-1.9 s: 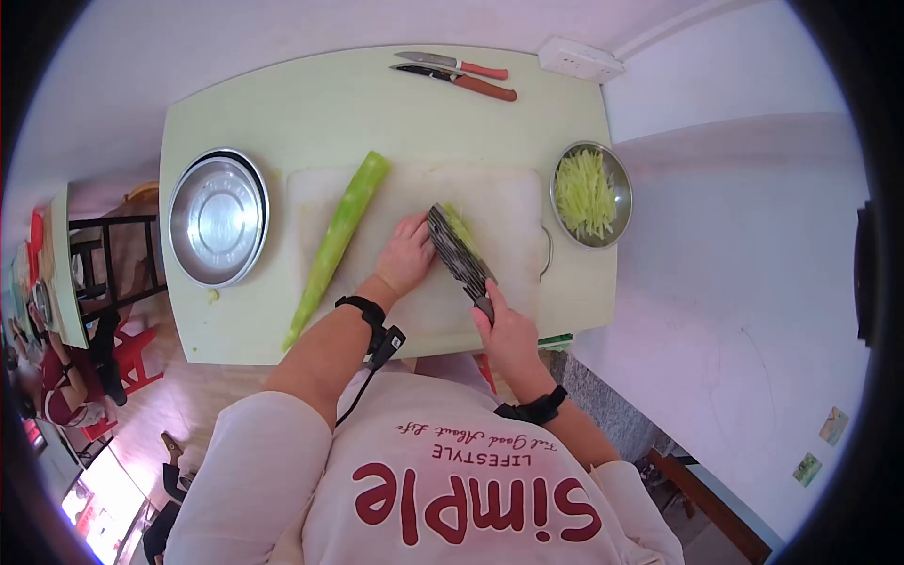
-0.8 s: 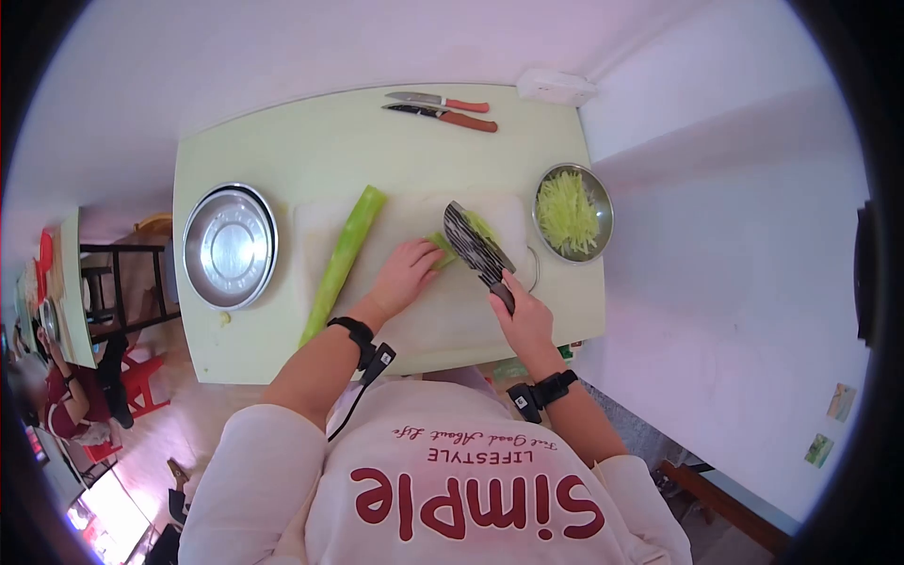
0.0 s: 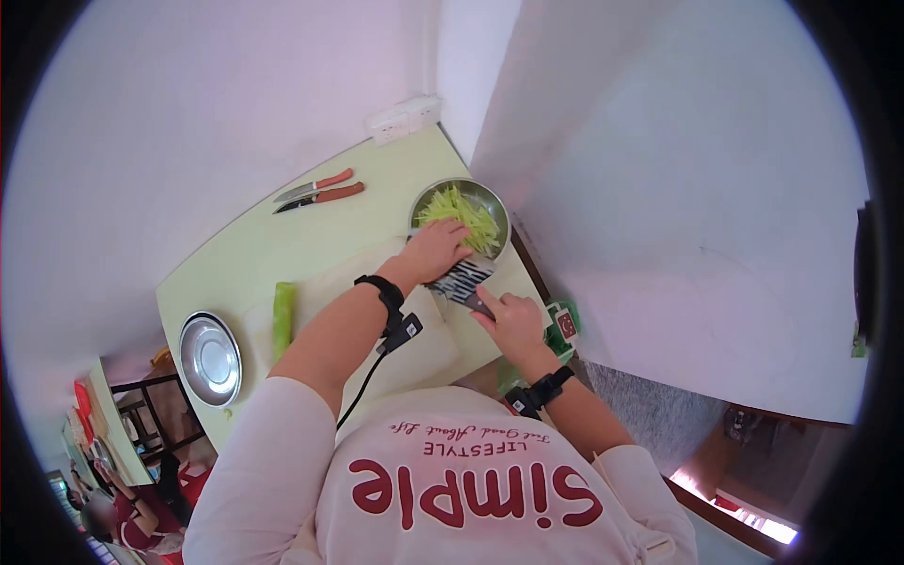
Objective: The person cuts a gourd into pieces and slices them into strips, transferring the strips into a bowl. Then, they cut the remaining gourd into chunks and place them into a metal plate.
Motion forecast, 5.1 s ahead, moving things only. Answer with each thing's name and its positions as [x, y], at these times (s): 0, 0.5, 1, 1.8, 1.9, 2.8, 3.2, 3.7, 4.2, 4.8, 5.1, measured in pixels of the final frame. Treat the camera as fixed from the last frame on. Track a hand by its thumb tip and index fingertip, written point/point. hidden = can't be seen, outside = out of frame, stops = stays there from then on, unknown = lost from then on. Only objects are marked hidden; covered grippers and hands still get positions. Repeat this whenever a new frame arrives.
large patterned kitchen knife: [460, 284] [455, 267] [361, 299] [367, 311] [364, 310] [343, 330] [346, 330] [348, 325] [347, 327] [345, 325] [344, 317]
left hand: [468, 252]/[468, 232] [353, 250]/[350, 239] [334, 327]/[327, 318] [346, 340]/[330, 318] [344, 339]/[334, 322] [348, 337]/[345, 327] stops
right hand: [477, 315]/[481, 290] [478, 298]/[473, 300] [381, 319]/[385, 316] [383, 337]/[387, 334] [382, 337]/[387, 333] [364, 361]/[369, 339] [363, 359]/[369, 337] [369, 359]/[376, 333] [368, 363]/[374, 333] [361, 360]/[371, 334] [362, 347]/[370, 324]

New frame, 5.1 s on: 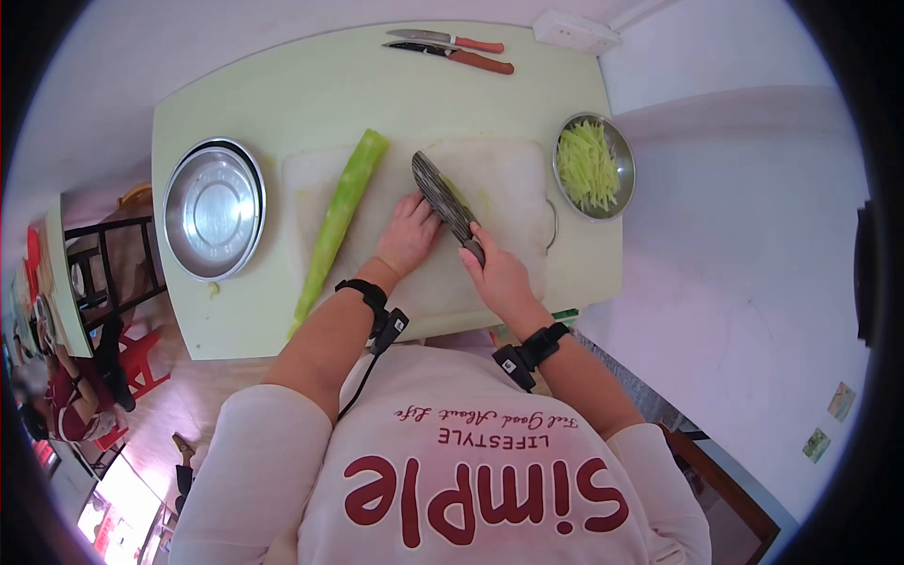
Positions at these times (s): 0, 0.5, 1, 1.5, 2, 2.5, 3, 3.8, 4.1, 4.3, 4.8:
large patterned kitchen knife: [448, 206] [459, 228] [454, 228] [452, 221] [450, 214] [467, 195] [492, 219] [561, 229] [572, 224] [594, 208] [602, 213]
short sliced gourd piece: hidden hidden hidden hidden hidden [444, 204] [445, 207] [470, 211] stops
bunch of gourd strips: [455, 192] [455, 192] [455, 192] [455, 192] [455, 192] [471, 198] [488, 205] [560, 214] [574, 208] [603, 190] [609, 186]
left hand: [441, 228]/[440, 212] [438, 231]/[437, 215] [436, 233]/[435, 217] [438, 232]/[438, 218] [439, 232]/[441, 216] [441, 226]/[446, 208] [442, 232]/[446, 214] [476, 200]/[478, 200] [479, 201]/[476, 200] [544, 154]/[540, 149] [609, 182]/[609, 178]
right hand: [464, 253]/[476, 227] [476, 278]/[486, 249] [471, 279]/[485, 250] unknown

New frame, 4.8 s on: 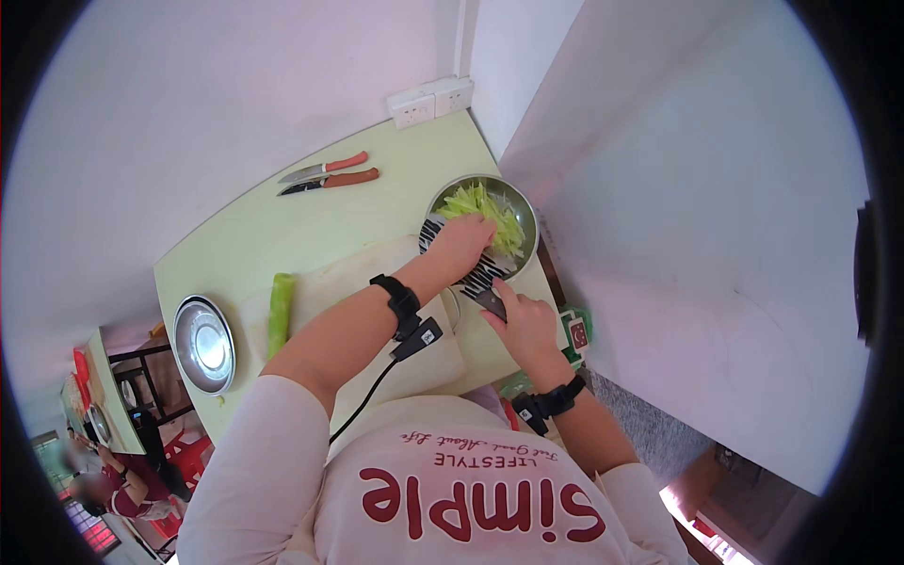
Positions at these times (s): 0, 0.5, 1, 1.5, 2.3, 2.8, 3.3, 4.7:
large patterned kitchen knife: [477, 278] [489, 275] [455, 290] [371, 312] [371, 304] [356, 290] [365, 288] [345, 326]
left hand: [486, 241]/[485, 237] [483, 241]/[487, 235] [381, 236]/[385, 222] [346, 340]/[321, 309] [357, 335]/[333, 304] [352, 337]/[329, 308] [343, 324]/[332, 309] [352, 331]/[352, 322]
right hand: [485, 316]/[498, 282] [497, 317]/[514, 285] [459, 330]/[470, 312] [383, 343]/[392, 331] [390, 336]/[395, 334] [375, 323]/[381, 320] [382, 321]/[386, 312] [364, 362]/[374, 339]

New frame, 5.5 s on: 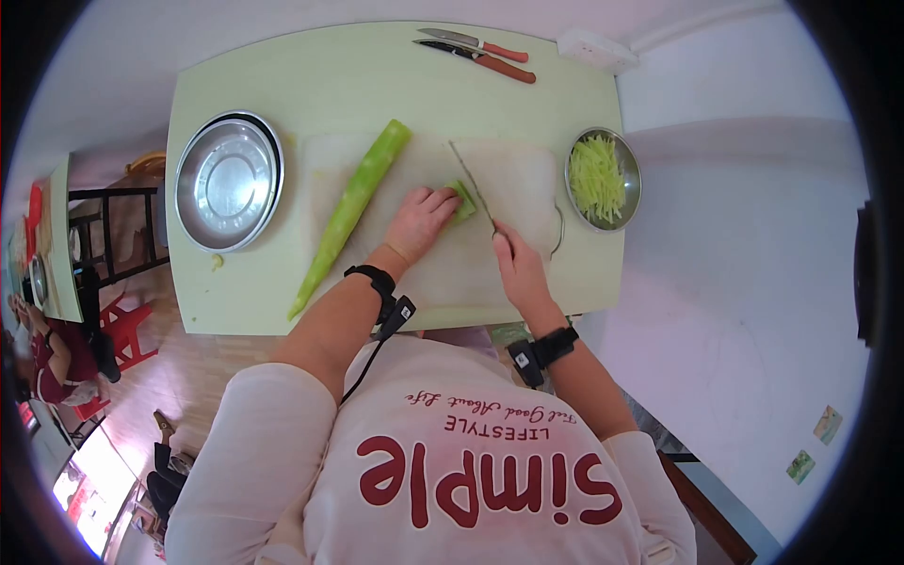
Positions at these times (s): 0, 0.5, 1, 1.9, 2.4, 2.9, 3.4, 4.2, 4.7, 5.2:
large patterned kitchen knife: [479, 198] [468, 224] [465, 199] [464, 210] [470, 230] [471, 231] [464, 213] [532, 200] [603, 219] [578, 228]
bunch of gourd strips: [470, 201] [470, 201] [470, 201] [470, 201] [470, 201] [470, 201] [470, 201] [557, 182] [638, 187] hidden
left hand: [449, 218]/[457, 200] [445, 221]/[448, 212] [445, 219]/[454, 206] [446, 219]/[451, 207] [446, 220]/[450, 208] [442, 223]/[447, 213] [444, 223]/[449, 212] [507, 246]/[532, 224] [615, 210]/[617, 192] [603, 163]/[599, 157]
right hand: [496, 237]/[497, 221] [481, 271]/[493, 248] [479, 243]/[489, 220] [479, 254]/[489, 233] [487, 274]/[496, 250] [486, 276]/[497, 253] [481, 257]/[488, 236] [536, 252]/[557, 227] [593, 248]/[611, 231] [580, 260]/[587, 245]

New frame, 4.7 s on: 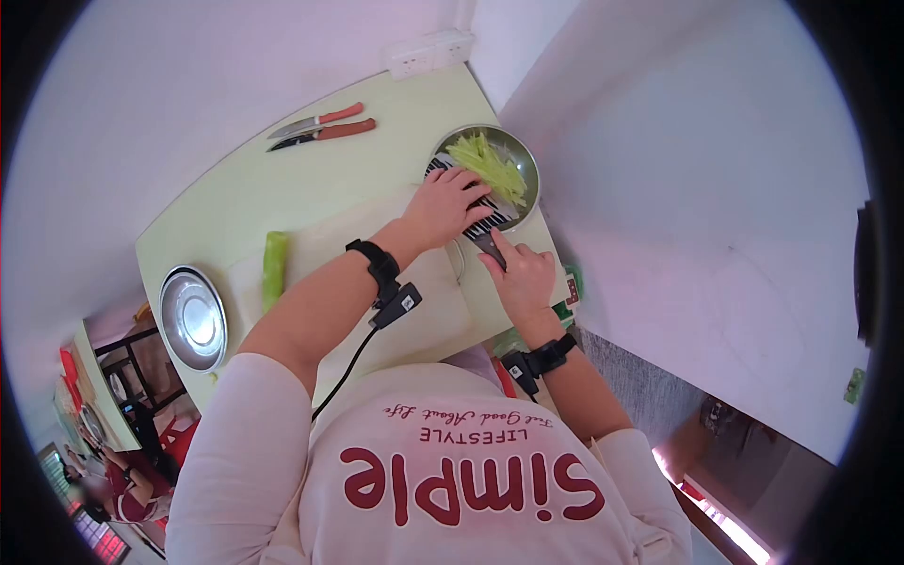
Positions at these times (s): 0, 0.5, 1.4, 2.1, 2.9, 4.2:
large patterned kitchen knife: [482, 226] [461, 247] [379, 224] [364, 230] [347, 276] [369, 260]
left hand: [486, 212]/[487, 189] [444, 175]/[441, 170] [290, 300]/[284, 285] [354, 310]/[313, 279] [344, 298]/[318, 275] [350, 304]/[330, 279]
right hand: [485, 260]/[497, 234] [474, 278]/[480, 258] [391, 252]/[399, 251] [382, 268]/[387, 266] [365, 309]/[376, 292] [389, 290]/[395, 290]

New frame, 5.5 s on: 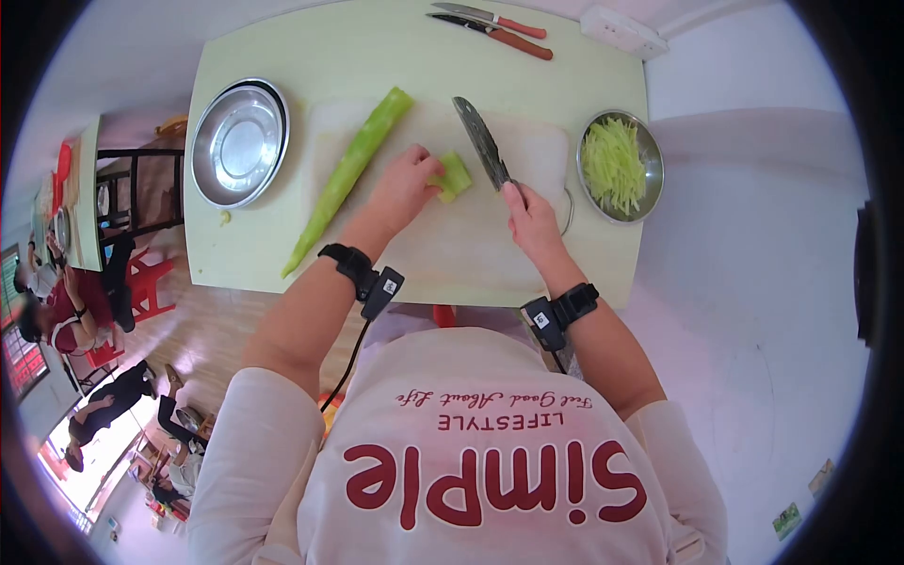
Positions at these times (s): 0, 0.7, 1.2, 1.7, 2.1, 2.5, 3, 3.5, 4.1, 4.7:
large patterned kitchen knife: [487, 153] [468, 162] [454, 190] [455, 186] [456, 185] [458, 179] [500, 160] [454, 191] [455, 194] [463, 180]
right hand: [506, 187]/[504, 192] [486, 199]/[489, 194] [468, 235]/[486, 218] [466, 233]/[483, 215] [468, 231]/[483, 215] [471, 220]/[484, 202] [508, 200]/[507, 202] [469, 241]/[484, 219] [468, 245]/[485, 223] [476, 218]/[484, 205]

